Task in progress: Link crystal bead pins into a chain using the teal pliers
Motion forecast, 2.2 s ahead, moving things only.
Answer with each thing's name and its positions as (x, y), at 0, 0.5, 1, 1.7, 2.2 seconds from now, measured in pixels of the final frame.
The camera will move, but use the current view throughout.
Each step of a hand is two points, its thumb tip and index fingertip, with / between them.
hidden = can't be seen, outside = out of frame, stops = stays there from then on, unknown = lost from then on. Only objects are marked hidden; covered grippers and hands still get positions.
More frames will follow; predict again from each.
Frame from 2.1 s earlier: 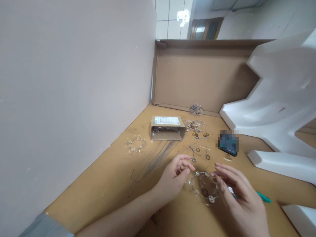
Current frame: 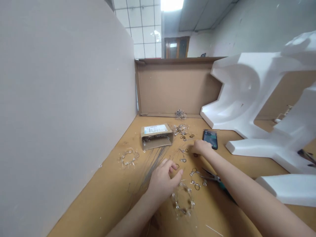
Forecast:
thin metal pin: (195, 151) (193, 149) (184, 156) (186, 169) (186, 169)
left hand: (180, 170)/(176, 172) (176, 168)/(175, 172) (180, 161)/(182, 164) (186, 167)/(180, 169) (186, 171)/(181, 174)
right hand: (192, 146)/(194, 143) (190, 150)/(191, 148) (182, 162)/(181, 158) (186, 170)/(187, 172) (187, 169)/(187, 172)

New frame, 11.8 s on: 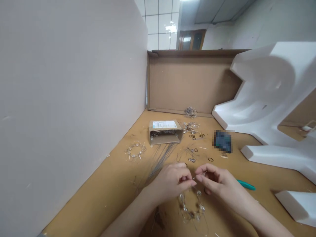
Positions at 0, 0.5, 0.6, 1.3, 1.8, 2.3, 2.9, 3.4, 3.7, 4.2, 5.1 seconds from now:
crystal bead wire chain: (192, 204) (192, 199) (192, 201) (193, 201) (193, 205) (190, 201) (194, 193) (196, 190) (195, 191) (194, 191) (191, 192)
left hand: (194, 183)/(188, 186) (186, 172)/(188, 175) (187, 173)/(189, 177) (190, 179)/(190, 180) (194, 180)/(198, 174) (188, 174)/(190, 173) (186, 172)/(192, 166) (189, 174)/(194, 173) (189, 176)/(194, 177) (188, 175)/(192, 180) (191, 170)/(197, 181)
right hand: (195, 176)/(195, 180) (204, 176)/(204, 184) (203, 177)/(203, 185) (199, 181)/(200, 190) (199, 180)/(198, 187) (198, 184)/(202, 190) (202, 183)/(196, 185) (200, 181)/(197, 180) (200, 181)/(197, 179) (200, 181)/(193, 180) (197, 183)/(191, 181)

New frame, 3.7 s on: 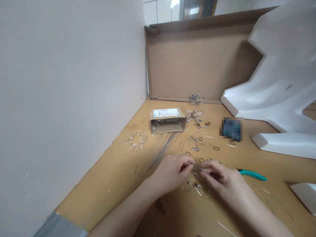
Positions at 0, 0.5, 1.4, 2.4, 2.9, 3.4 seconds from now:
left hand: (191, 166)/(197, 167) (190, 165)/(194, 170) (193, 161)/(200, 172) (189, 167)/(188, 174) (187, 161)/(188, 165) (192, 162)/(190, 168)
right hand: (203, 172)/(200, 169) (203, 172)/(195, 170) (200, 174)/(193, 171) (202, 172)/(197, 175) (203, 172)/(198, 169) (201, 175)/(195, 171)

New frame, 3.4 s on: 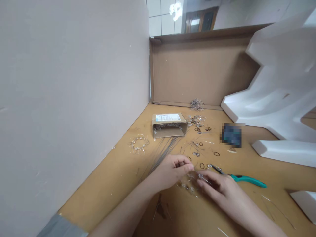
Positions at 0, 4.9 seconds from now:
crystal bead wire chain: (194, 182) (200, 188)

